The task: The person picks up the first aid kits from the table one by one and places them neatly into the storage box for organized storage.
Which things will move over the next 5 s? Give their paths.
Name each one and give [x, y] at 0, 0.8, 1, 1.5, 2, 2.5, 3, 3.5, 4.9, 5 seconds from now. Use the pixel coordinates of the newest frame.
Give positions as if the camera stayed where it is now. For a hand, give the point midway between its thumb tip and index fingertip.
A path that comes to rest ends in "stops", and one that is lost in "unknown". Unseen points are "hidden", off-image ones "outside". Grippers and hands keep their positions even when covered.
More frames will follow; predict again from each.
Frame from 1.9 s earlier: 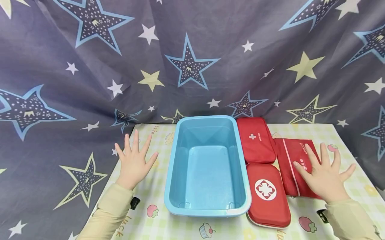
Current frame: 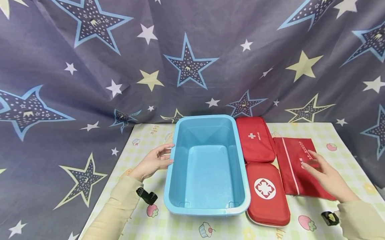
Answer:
right hand: [298, 157] [296, 163] [294, 163] [285, 167] [277, 173] [269, 176] [264, 179] [262, 181] stops

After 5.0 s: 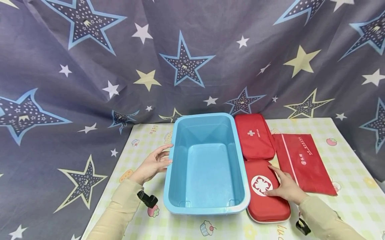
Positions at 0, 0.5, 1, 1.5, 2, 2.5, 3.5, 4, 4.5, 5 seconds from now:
red hard-shell first aid case with round white emblem: [265, 190] [265, 190] [264, 190] [263, 189] [263, 190] [262, 190] [264, 191] [266, 187] [266, 184] [267, 181]
right hand: [261, 179] [257, 181] [253, 179] [254, 178] [259, 176] [260, 176] [263, 175] [266, 171] [268, 169] [269, 167]

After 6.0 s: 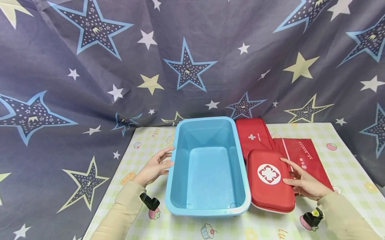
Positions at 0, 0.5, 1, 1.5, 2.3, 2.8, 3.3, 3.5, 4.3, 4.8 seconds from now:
red hard-shell first aid case with round white emblem: [271, 180] [272, 177] [274, 174] [274, 169] [275, 161] [274, 158] [271, 152] [268, 151] [255, 144] [243, 139]
right hand: [275, 167] [277, 165] [279, 161] [279, 157] [281, 149] [280, 146] [278, 140] [276, 138] [263, 130] [250, 125]

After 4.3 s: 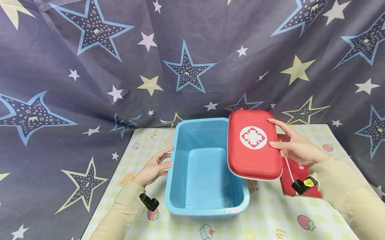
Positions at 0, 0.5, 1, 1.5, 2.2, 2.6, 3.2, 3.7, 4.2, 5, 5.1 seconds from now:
red hard-shell first aid case with round white emblem: [254, 144] [242, 139] [229, 137] [220, 138] [206, 147] [198, 152] [196, 158] [195, 165] [196, 168] stops
right hand: [261, 131] [249, 126] [238, 123] [230, 125] [214, 134] [205, 139] [199, 146] [194, 153] [194, 156] stops

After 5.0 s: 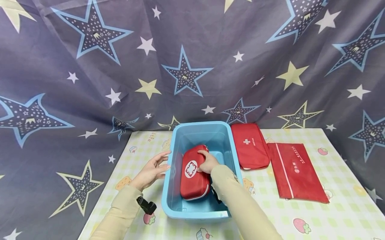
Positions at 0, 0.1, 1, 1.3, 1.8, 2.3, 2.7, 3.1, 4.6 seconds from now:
right hand: [192, 160] [193, 161] [195, 161] [195, 162] [196, 163] [194, 162] [192, 160] [189, 157] [187, 142]

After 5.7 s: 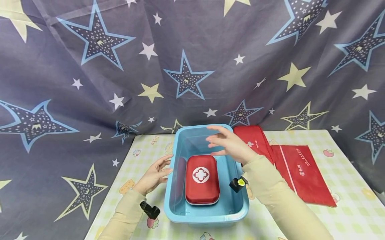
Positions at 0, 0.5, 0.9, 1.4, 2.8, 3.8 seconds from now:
right hand: [203, 134] [217, 136] [227, 138] [234, 143] [253, 155] [274, 147]

